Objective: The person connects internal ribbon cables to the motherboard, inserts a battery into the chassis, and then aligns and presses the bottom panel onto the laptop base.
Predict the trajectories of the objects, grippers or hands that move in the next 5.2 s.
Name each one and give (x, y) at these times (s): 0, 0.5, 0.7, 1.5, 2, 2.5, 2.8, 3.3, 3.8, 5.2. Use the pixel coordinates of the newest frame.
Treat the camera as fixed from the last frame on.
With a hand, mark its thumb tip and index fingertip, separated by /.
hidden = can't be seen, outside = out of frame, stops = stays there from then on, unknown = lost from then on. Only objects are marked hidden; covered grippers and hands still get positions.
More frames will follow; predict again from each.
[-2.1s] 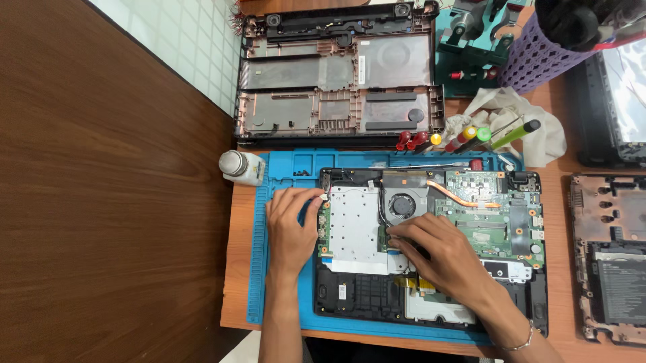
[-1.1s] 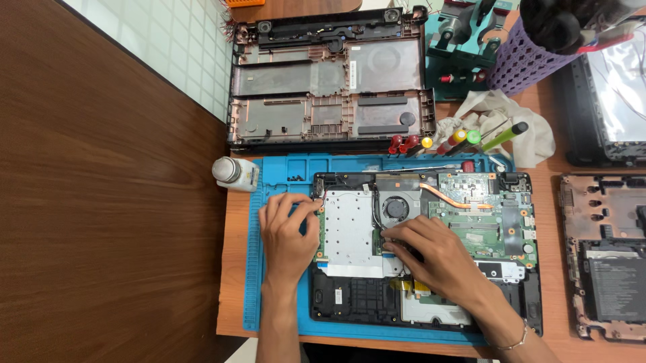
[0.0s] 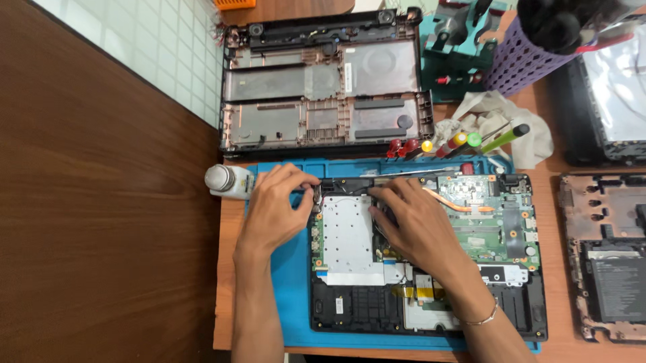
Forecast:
thin black and white antenna cables: (371, 208) (364, 204) (361, 202) stops
left hand: (310, 191)/(315, 185) (319, 200)/(316, 192) (316, 198)/(317, 192) (321, 195)/(318, 191) (321, 195)/(321, 188) (322, 196)/(316, 189) (317, 192)/(321, 186) (319, 193)/(321, 191) (318, 195)/(322, 190) (320, 201)/(324, 193)
right hand: (373, 212)/(374, 193) (367, 208)/(372, 199) (364, 203)/(369, 198) (361, 206)/(366, 198) (361, 205)/(364, 196) (359, 206)/(361, 196) stops

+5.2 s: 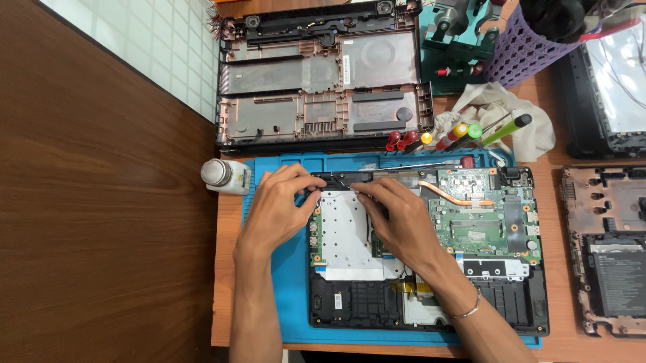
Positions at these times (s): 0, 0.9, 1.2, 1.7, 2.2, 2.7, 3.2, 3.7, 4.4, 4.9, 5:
thin black and white antenna cables: (357, 193) (357, 201) (361, 195) (352, 209) (348, 209) (348, 207) (352, 204) (364, 193) stops
left hand: (319, 194)/(323, 186) (319, 193)/(325, 185) (320, 193)/(325, 185) (319, 192)/(326, 184) (320, 192)/(325, 184) (318, 192)/(324, 185) (319, 194)/(326, 187) (319, 199)/(332, 192) (321, 193)/(333, 187) (326, 197)/(339, 185) (327, 196)/(339, 183)
right hand: (361, 199)/(357, 186) (364, 209)/(358, 199) (363, 201)/(360, 189) (356, 218)/(352, 207) (351, 216)/(344, 205) (354, 217)/(344, 201) (356, 213)/(352, 199) (367, 195)/(367, 184) (367, 195)/(364, 182) (369, 198)/(354, 173) (370, 197)/(354, 172)

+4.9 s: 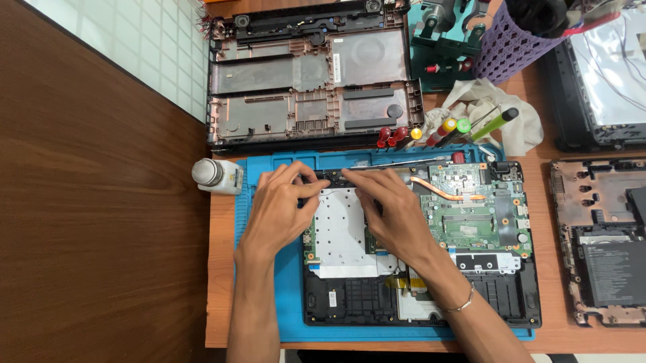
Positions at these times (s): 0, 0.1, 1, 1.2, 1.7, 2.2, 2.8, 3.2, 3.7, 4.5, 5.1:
left hand: (318, 195)/(331, 183) (318, 194)/(331, 181) (319, 192)/(328, 185) (321, 196)/(331, 185) (326, 195)/(334, 187) (327, 200)/(339, 189) (330, 201)/(341, 188) (331, 200)/(340, 186) (342, 201)/(348, 179) stops
right hand: (361, 195)/(345, 170) (361, 194)/(345, 169) (363, 204)/(357, 189) (361, 207)/(356, 191) (359, 208)/(355, 196) (363, 191)/(360, 176) (366, 185)/(364, 171) (369, 193)/(376, 183) (365, 206)/(369, 189) (358, 215)/(358, 193) (353, 231)/(353, 201)

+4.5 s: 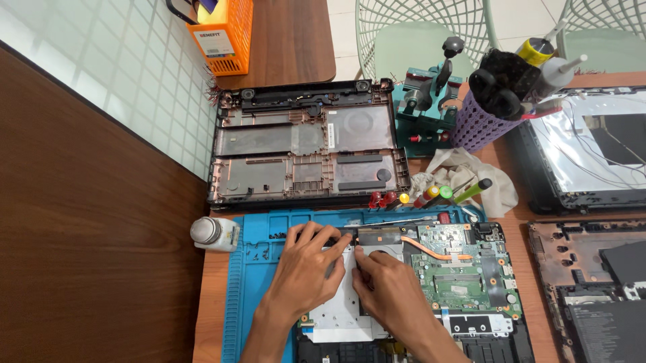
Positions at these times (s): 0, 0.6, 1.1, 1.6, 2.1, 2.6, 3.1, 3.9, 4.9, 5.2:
left hand: (339, 260)/(348, 237) (337, 260)/(347, 238) (338, 262)/(348, 241) (337, 264)/(352, 245) (337, 266)/(353, 247) (335, 253)/(346, 235) (337, 258)/(352, 241) (337, 258)/(350, 240) (352, 246)/(348, 240) (343, 244)/(347, 238)
right hand: (355, 274)/(355, 252) (351, 290)/(350, 260) (353, 294)/(346, 259) (355, 290)/(349, 253) (355, 291)/(351, 259) (355, 287)/(349, 258) (352, 288)/(345, 261) (362, 289)/(353, 263) stops

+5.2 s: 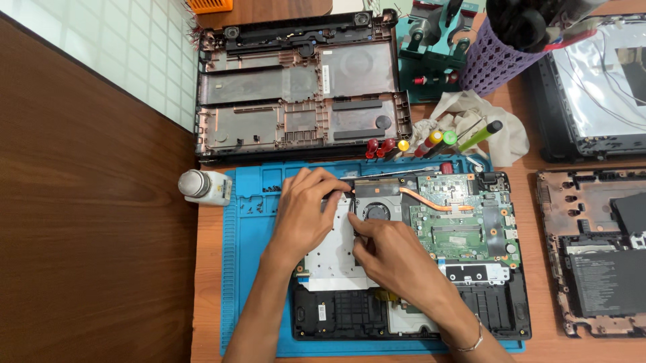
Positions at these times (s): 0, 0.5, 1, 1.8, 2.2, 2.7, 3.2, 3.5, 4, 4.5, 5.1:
left hand: (340, 195)/(345, 189) (333, 195)/(340, 190) (329, 196)/(343, 188) (327, 195)/(345, 187) (327, 200)/(342, 187) (334, 196)/(338, 186) (331, 197)/(341, 189) (334, 197)/(339, 188) (346, 207)/(340, 188) stops
right hand: (361, 243)/(351, 217) (362, 242)/(351, 216) (364, 240)/(353, 217) (367, 236)/(356, 218) (358, 239)/(353, 213) (365, 234)/(360, 221) (364, 237)/(358, 224) (365, 240)/(362, 220) (360, 248)/(354, 229) (360, 247)/(353, 231) (367, 247)/(360, 229)

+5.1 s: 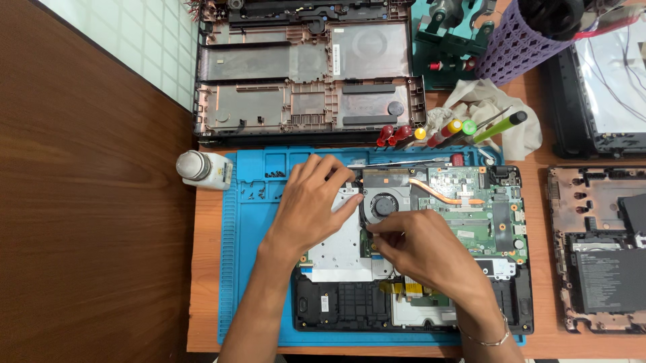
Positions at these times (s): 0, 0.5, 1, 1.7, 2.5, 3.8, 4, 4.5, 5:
left hand: (359, 199)/(351, 178) (362, 207)/(353, 181) (362, 209)/(353, 180) (360, 212)/(354, 178) (360, 211)/(354, 178) (363, 222)/(355, 183) (363, 224)/(354, 184) stops
right hand: (377, 242)/(369, 223) (372, 241)/(367, 229) (376, 239)/(371, 227) (382, 236)/(378, 227) (376, 233)/(377, 231) (376, 248)/(376, 240) (372, 250)/(370, 240) stops

